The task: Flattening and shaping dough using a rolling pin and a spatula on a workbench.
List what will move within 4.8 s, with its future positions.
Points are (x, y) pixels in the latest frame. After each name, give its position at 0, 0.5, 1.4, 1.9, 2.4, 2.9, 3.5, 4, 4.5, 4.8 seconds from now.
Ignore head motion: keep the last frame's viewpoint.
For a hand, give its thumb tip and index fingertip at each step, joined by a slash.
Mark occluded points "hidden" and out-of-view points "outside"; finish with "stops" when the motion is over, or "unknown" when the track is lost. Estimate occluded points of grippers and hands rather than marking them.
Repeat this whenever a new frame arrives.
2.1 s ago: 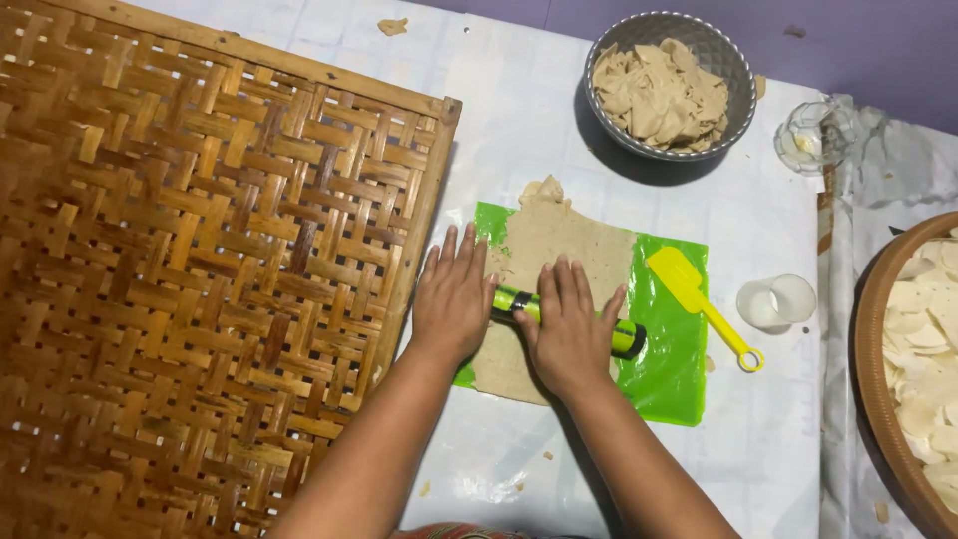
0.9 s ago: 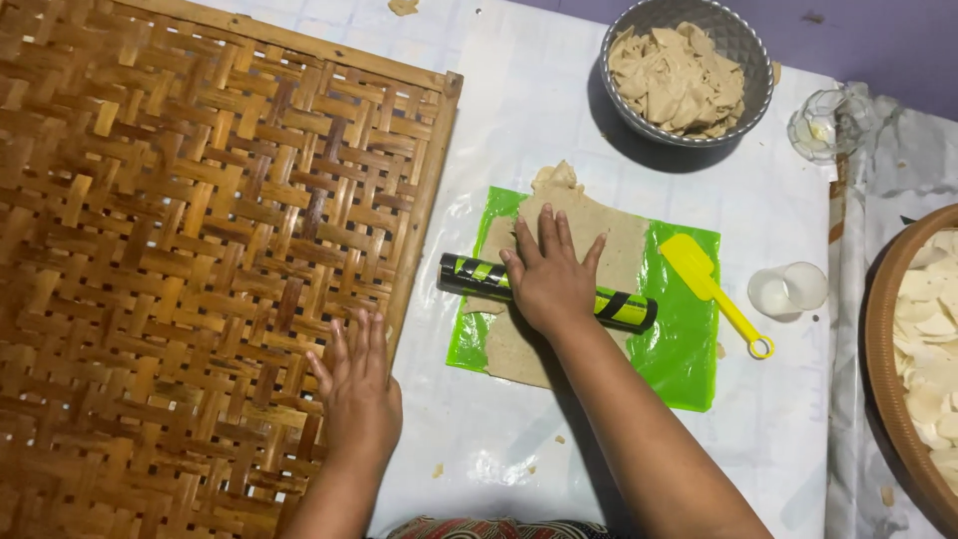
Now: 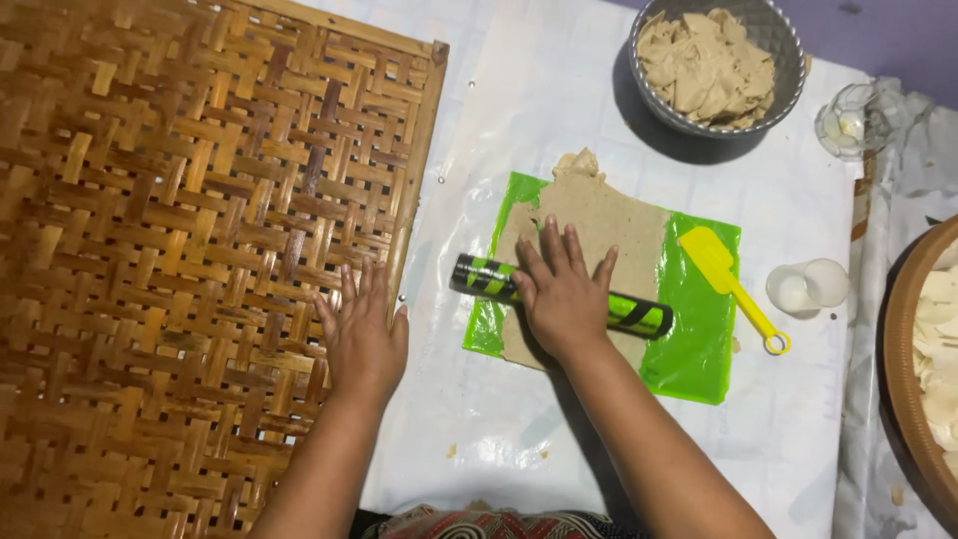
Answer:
green and black striped rolling pin: (561, 296) (560, 299) (549, 344) (542, 295) (546, 238) (555, 234) (555, 199) (532, 282) (527, 268) (517, 277)
left hand: (401, 311)/(380, 267) (413, 311)/(380, 273) (491, 340)/(480, 287) (463, 293)/(477, 257) (492, 165)/(484, 133) (487, 198)/(481, 170) (512, 149)/(501, 127) (479, 254)/(466, 214) (479, 242)/(468, 201) (472, 244)/(451, 216)
right hand: (510, 272)/(520, 242) (522, 255)/(531, 228) (506, 353)/(525, 300) (551, 320)/(554, 278) (555, 191)/(573, 166) (547, 243)/(569, 213) (574, 227)/(572, 182) (526, 292)/(560, 246) (523, 267)/(563, 219) (556, 245)/(575, 221)

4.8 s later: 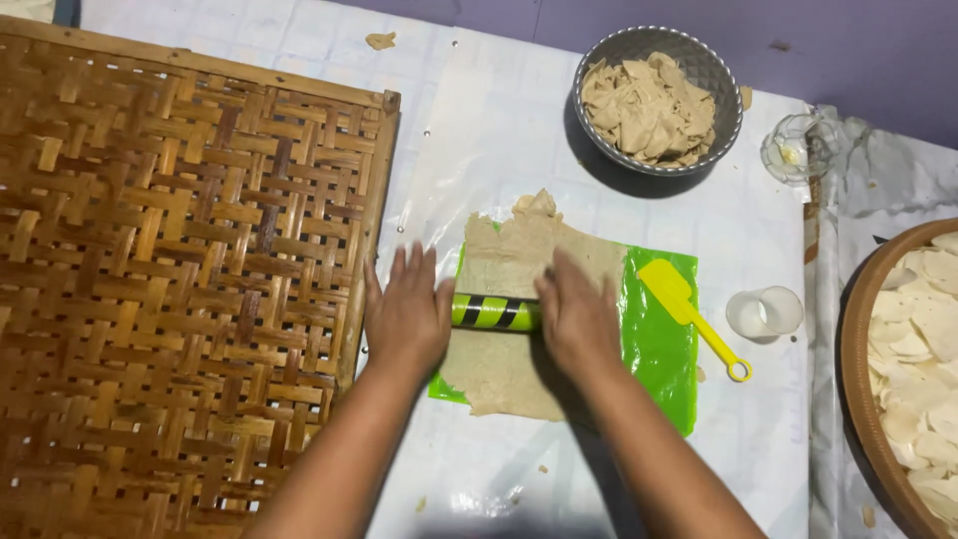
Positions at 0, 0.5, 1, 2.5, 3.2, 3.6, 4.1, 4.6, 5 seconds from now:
green and black striped rolling pin: (500, 314) (499, 335) (494, 396) (500, 419) (500, 419) (471, 392) (503, 332) (502, 272) (500, 280)
yellow plastic spatula: (690, 313) (690, 313) (690, 313) (577, 211) (701, 361) (690, 358) stops
small lump of dough: (536, 207) (536, 207) (536, 207) (542, 176) (486, 284) (460, 288) stops
left hand: (452, 285)/(431, 255) (451, 290)/(444, 246) (448, 407)/(437, 359) (526, 192)/(531, 180) (477, 284)/(473, 270) (410, 295)/(412, 269) (429, 316)/(437, 294) (453, 212)/(444, 188) (446, 247)/(431, 206)
right hand: (536, 282)/(556, 254) (525, 292)/(543, 257) (522, 420)/(553, 367) (572, 222)/(567, 210) (663, 378)/(676, 352) (513, 405)/(513, 400) (517, 360)/(523, 312) (518, 226)/(531, 200) (511, 256)/(535, 217)

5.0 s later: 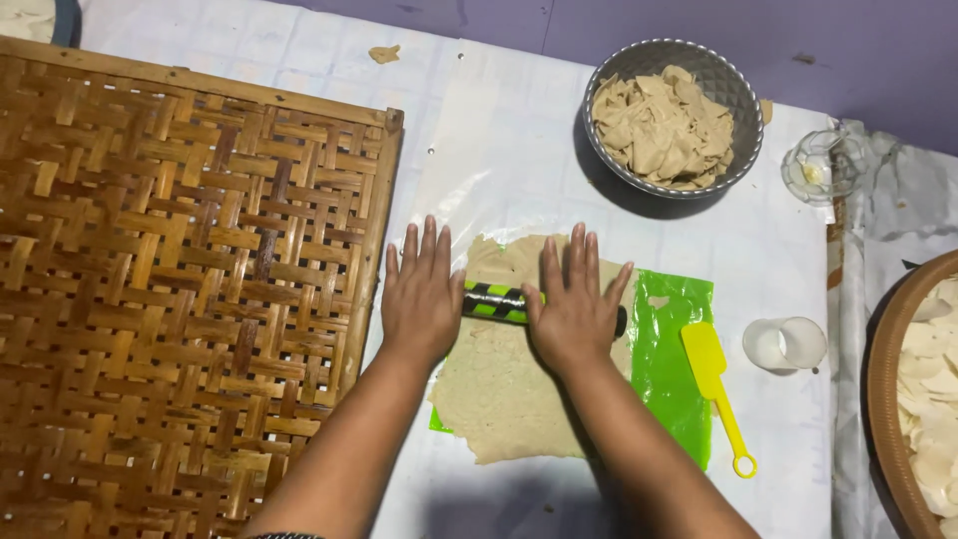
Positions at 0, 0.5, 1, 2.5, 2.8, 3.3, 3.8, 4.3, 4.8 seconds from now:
green and black striped rolling pin: (515, 305) (506, 320) (507, 244) (499, 364) (502, 366) (488, 428) (564, 364) (550, 411) (538, 407)
left hand: (461, 273)/(446, 232) (448, 335)/(432, 288) (466, 178)/(450, 150) (451, 331)/(433, 284) (455, 305)/(442, 265) (454, 448)/(441, 394) (528, 374)/(517, 332) (520, 379)/(505, 331) (478, 430)/(488, 392)
right hand: (526, 281)/(549, 241) (525, 346)/(552, 301) (546, 186)/(567, 192) (540, 319)/(560, 285) (539, 306)/(553, 278) (520, 438)/(533, 384) (593, 386)/(595, 343) (585, 387)/(594, 350) (598, 429)/(587, 394)

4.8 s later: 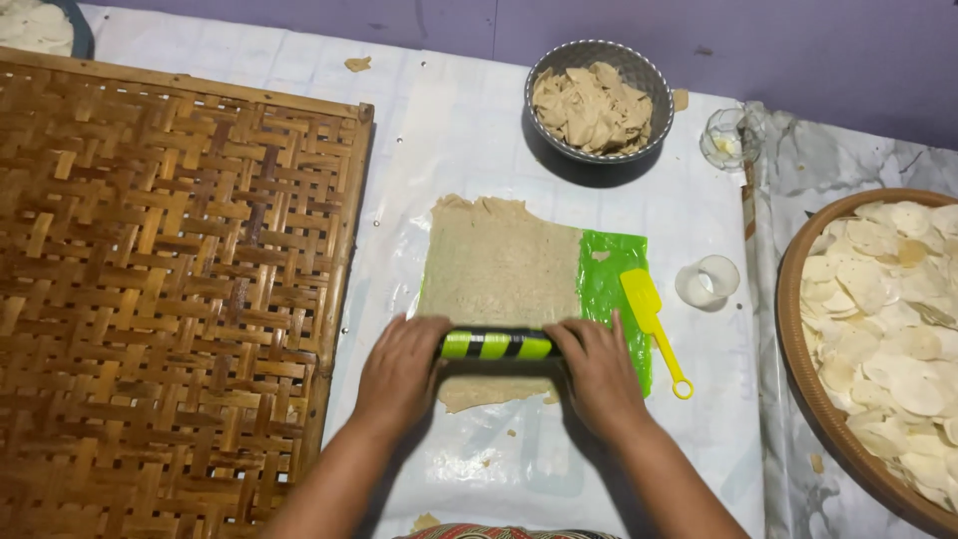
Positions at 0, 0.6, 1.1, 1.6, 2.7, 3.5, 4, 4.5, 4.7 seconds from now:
green and black striped rolling pin: (501, 344) (480, 222) (476, 243) (484, 189) (478, 264) (482, 269) (493, 270) stops
yellow plastic spatula: (653, 326) (653, 326) (653, 326) (653, 326) (542, 223) (607, 224) (650, 283) (724, 346) (733, 370)
strip of dough: hidden (477, 172) (477, 172) (477, 172) (477, 172) (477, 172) (500, 173) (540, 173) (554, 167)
left hand: (447, 364)/(453, 326) (447, 191)/(437, 176) (443, 247)/(432, 214) (448, 142)/(429, 125) (448, 288)/(438, 269) (438, 252)/(429, 260) (454, 195)/(446, 195) (514, 209)/(511, 185) (522, 201)/(515, 193)
right hand: (557, 360)/(543, 327) (505, 210)/(527, 191) (500, 267)/(532, 226) (515, 161)/(519, 144) (546, 238)/(551, 243) (621, 230)/(617, 238) (661, 302)/(660, 292) (732, 374)/(732, 357) (737, 394)/(737, 375)

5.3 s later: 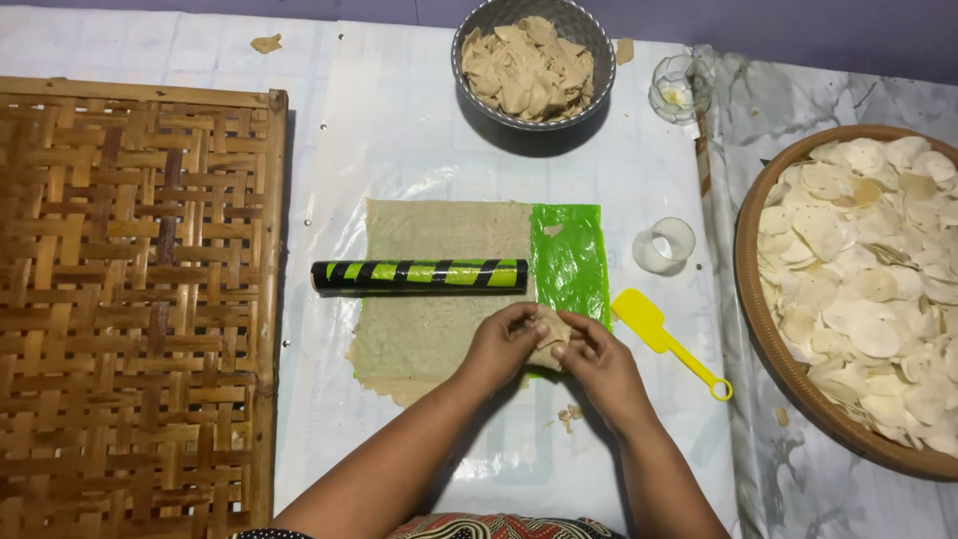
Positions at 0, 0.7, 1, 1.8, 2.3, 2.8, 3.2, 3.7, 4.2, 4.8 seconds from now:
green and black striped rolling pin: (419, 275) (423, 291) (492, 341) (511, 314) (506, 398) (512, 332) (504, 272) (509, 268) (508, 217) (520, 309)
yellow plastic spatula: (666, 340) (678, 352) (707, 351) stops
strip of dough: (548, 335) (559, 352) (559, 352) (559, 352) (559, 352) hidden hidden hidden hidden hidden
left hand: (550, 332)/(541, 310) (426, 308)/(423, 268) (483, 365)/(489, 314) (508, 278)/(493, 240) (463, 413)/(478, 365) (496, 328)/(477, 286) (482, 224)/(466, 198) (479, 274)/(463, 236) (461, 153)/(432, 137) (473, 249)/(448, 214)
right hand: (547, 352)/(559, 316) (656, 347)/(666, 327) (642, 337)/(643, 319) (548, 266)/(563, 230) (572, 416)/(561, 370) (541, 335)/(569, 291) (536, 225)/(546, 198) (542, 270)/(569, 240) (563, 151)/(568, 168) (573, 334)/(574, 295)

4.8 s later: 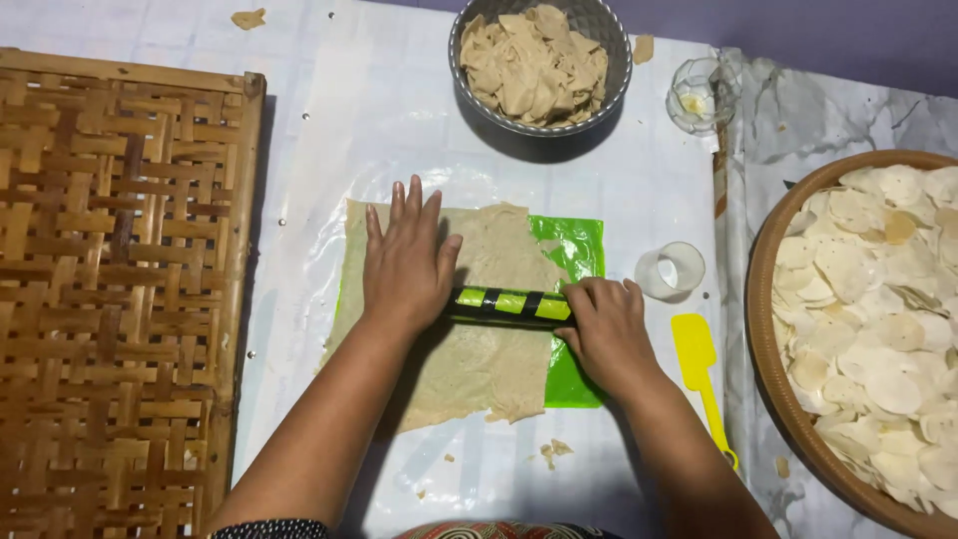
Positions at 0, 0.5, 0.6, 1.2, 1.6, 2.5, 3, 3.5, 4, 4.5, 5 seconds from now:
green and black striped rolling pin: (497, 304) (489, 331) (486, 347) (494, 391) (484, 451) (461, 470) (466, 469) (468, 486) (467, 482) (444, 481) (462, 493)
yellow plastic spatula: (702, 385) (702, 385) (702, 385) (702, 385) (702, 385) (401, 394) (558, 411) (627, 432) (589, 429) (470, 399) (560, 389)
ragged dough trimming: hidden hidden hidden hidden (399, 449) (399, 449) (399, 449) (399, 449) (471, 442) (393, 414) (498, 383)
left hand: (457, 235)/(436, 195) (444, 295)/(442, 254) (443, 322)/(442, 281) (457, 336)/(446, 286) (444, 465)/(443, 424) (432, 488)/(417, 447) (434, 493)/(420, 447) (430, 500)/(426, 452) (428, 500)/(424, 452) (429, 496)/(421, 450) (425, 503)/(418, 461)
right hand: (560, 330)/(563, 290) (527, 296)/(543, 262) (525, 328)/(540, 286) (532, 331)/(546, 292) (655, 381)/(690, 339) (395, 397)/(406, 391) (555, 411)/(550, 411) (612, 432)/(626, 425) (565, 426)/(585, 423) (446, 399)/(464, 390) (556, 394)/(574, 400)

